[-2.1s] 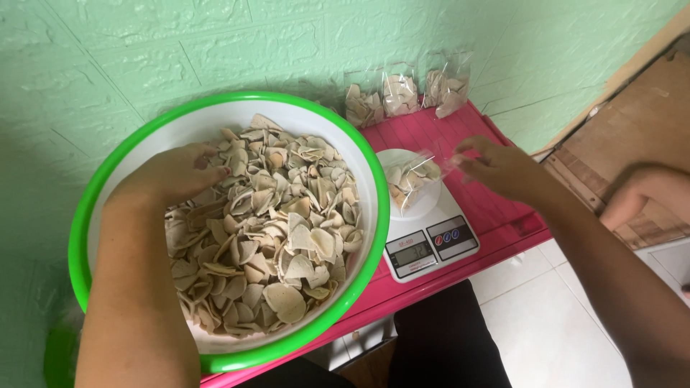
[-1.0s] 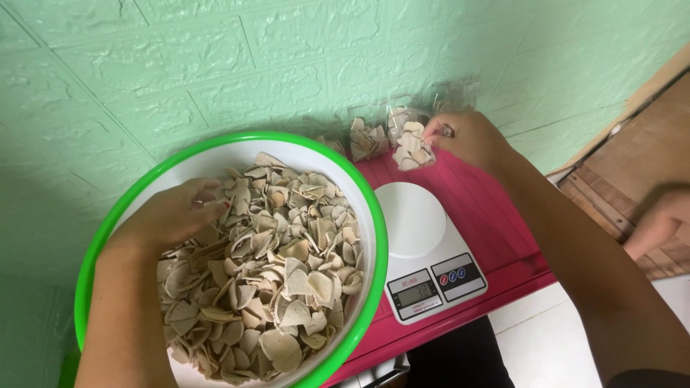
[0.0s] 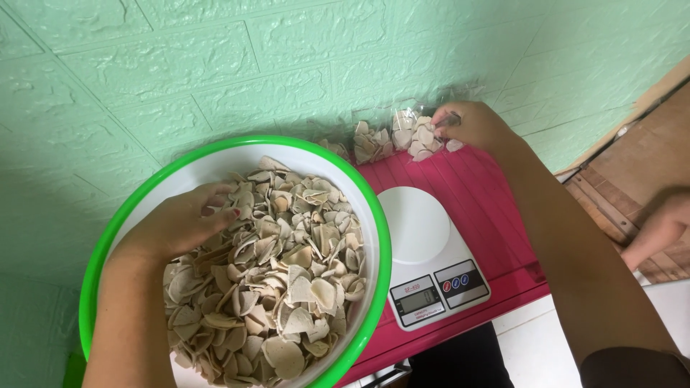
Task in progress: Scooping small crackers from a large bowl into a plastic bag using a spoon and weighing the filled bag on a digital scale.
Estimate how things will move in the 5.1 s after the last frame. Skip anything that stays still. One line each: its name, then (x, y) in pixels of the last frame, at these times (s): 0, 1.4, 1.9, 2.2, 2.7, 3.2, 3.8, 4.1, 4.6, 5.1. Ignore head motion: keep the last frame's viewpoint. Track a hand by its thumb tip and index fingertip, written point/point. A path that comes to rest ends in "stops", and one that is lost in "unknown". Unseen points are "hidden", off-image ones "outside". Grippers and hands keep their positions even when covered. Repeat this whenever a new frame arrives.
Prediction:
small filled bag of crackers: (426, 138) (308, 223) stops
metal spoon: (451, 120) hidden hidden hidden (274, 126) (249, 165) (250, 168) (248, 176) (240, 145) (256, 129)
clear plastic bag: hidden hidden hidden (178, 249) outside (185, 80) (172, 82) (158, 135) (190, 166) (219, 176)
left hand: (238, 213)/(235, 188) (89, 39)/(112, 53) (209, 228)/(197, 217) (204, 254)/(201, 253) outside (188, 121)/(184, 103) (85, 131)/(84, 107) (153, 146)/(146, 119) (176, 165)/(179, 153) (208, 185)/(215, 164)

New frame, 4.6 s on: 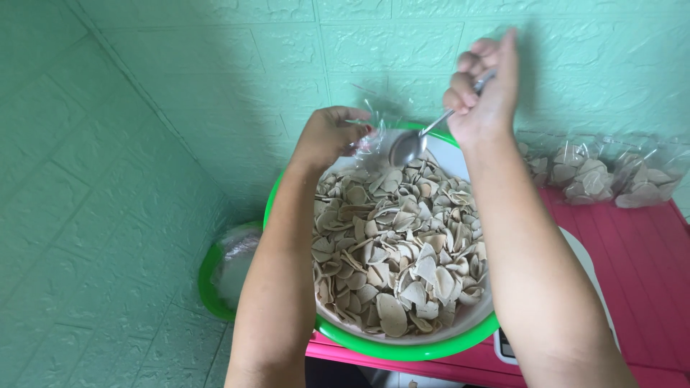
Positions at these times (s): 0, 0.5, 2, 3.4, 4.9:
metal spoon: (434, 124) (448, 116) (400, 107) (430, 114) (407, 167)
clear plastic bag: (375, 131) (398, 147) (373, 91) (345, 96) (356, 100)
left hand: (367, 128)/(371, 119) (388, 151)/(396, 136) (327, 76)/(364, 75) (306, 80)/(340, 83) (321, 80)/(357, 85)
right hand: (511, 32)/(470, 50) (553, 48)/(505, 59) (465, 52)/(428, 77) (475, 58)/(455, 87) (407, 135)/(407, 157)

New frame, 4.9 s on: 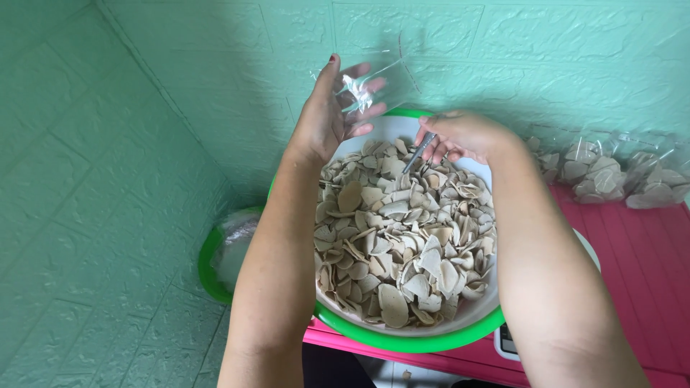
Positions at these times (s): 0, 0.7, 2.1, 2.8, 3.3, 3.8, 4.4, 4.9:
metal spoon: (416, 156) (408, 152) (399, 156) (401, 162) (395, 155) (426, 108) (421, 84) (455, 77)
clear plastic bag: (369, 82) (364, 80) (367, 83) (364, 82) (358, 77) (349, 88) (365, 97) (342, 78)
left hand: (335, 58)/(371, 67) (329, 58)/(365, 65) (332, 59)/(368, 68) (331, 59)/(368, 67) (323, 57)/(358, 63) (317, 66)/(347, 78) (332, 69)/(359, 80) (296, 58)/(335, 58)
right hand: (418, 122)/(417, 146) (430, 102)/(421, 124) (417, 118)/(411, 139) (416, 126)/(408, 146) (418, 122)/(408, 139) (471, 59)/(454, 83) (481, 43)/(455, 64) (530, 45)/(495, 60)

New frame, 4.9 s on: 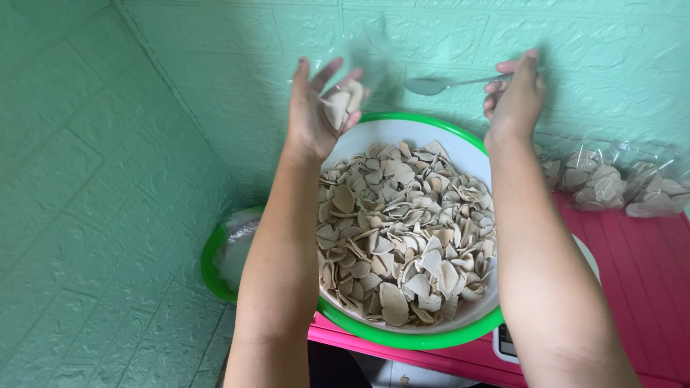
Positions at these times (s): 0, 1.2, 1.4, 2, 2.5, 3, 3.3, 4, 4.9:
metal spoon: (459, 83) (401, 131) (402, 149) (403, 152) (406, 160) (400, 172) (396, 170) (399, 158) (444, 99)
clear plastic bag: (349, 82) (352, 82) (353, 82) (351, 84) (350, 82) (349, 82) (351, 83) (351, 84) (353, 100)
left hand: (306, 62)/(343, 62) (306, 58)/(344, 61) (308, 58)/(345, 63) (310, 59)/(346, 64) (307, 59)/(345, 62) (308, 58)/(345, 63) (310, 58)/(345, 64) (308, 59)/(344, 65) (316, 68)/(349, 79)
right hand: (532, 53)/(499, 67) (422, 106)/(413, 119) (419, 112)/(412, 131) (418, 112)/(411, 132) (424, 117)/(418, 139) (415, 134)/(409, 153) (412, 138)/(404, 155) (421, 118)/(412, 136) (510, 43)/(485, 71)

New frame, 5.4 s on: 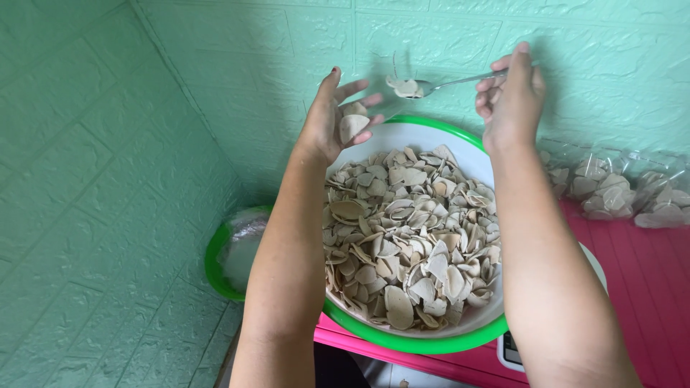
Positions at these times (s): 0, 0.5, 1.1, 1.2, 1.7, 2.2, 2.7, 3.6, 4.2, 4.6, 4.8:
metal spoon: (448, 83) (431, 60) (458, 78) (444, 97) (405, 133) (404, 145) (403, 146) (401, 166) (397, 152) (421, 126) (444, 102)
clear plastic bag: (372, 103) (375, 96) (347, 78) (334, 76) (347, 80) (354, 84) (358, 84) (361, 86) (352, 85) (342, 93) (347, 96)
left hand: (336, 70)/(369, 83) (325, 66)/(364, 73) (293, 66)/(338, 54) (284, 69)/(326, 54) (296, 65)/(339, 56) (304, 63)/(350, 57) (309, 62)/(354, 58) (314, 60)/(359, 60) (303, 62)/(346, 60) (295, 71)/(334, 71) (305, 72)/(341, 76)
right hand: (524, 46)/(496, 66) (487, 46)/(468, 54) (526, 54)/(495, 65) (501, 62)/(478, 75) (430, 107)/(420, 119) (429, 115)/(419, 131) (431, 114)/(420, 131) (423, 140)/(413, 154) (430, 129)/(417, 141) (464, 84)/(446, 104) (498, 62)/(477, 82)

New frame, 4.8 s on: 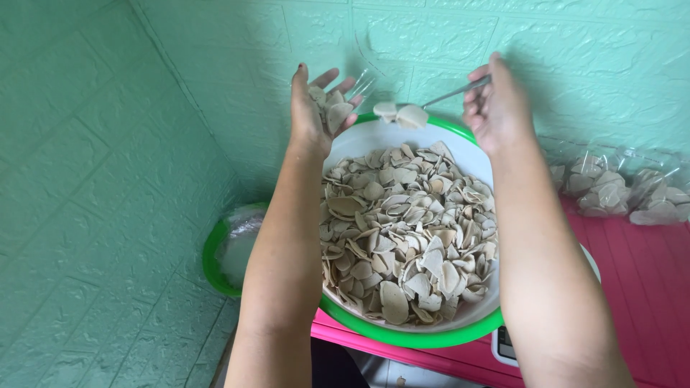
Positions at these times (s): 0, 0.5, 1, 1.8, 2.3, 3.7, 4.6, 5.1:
metal spoon: (441, 99) (449, 75) (428, 60) (411, 128) (385, 158) (396, 141) (399, 144) (410, 141)
clear plastic bag: (345, 93) (371, 103) (368, 100) (341, 78) (351, 79) stops
left hand: (302, 68)/(339, 73) (332, 71)/(368, 82) (327, 69)/(364, 78) (293, 65)/(335, 55) (304, 61)/(348, 56) stops
right hand: (495, 59)/(474, 79) (523, 46)/(494, 62) (490, 43)/(463, 50) (442, 86)/(427, 107) (408, 128)/(397, 145) (419, 110)/(410, 128) (420, 111)/(411, 130) (432, 102)/(422, 123)

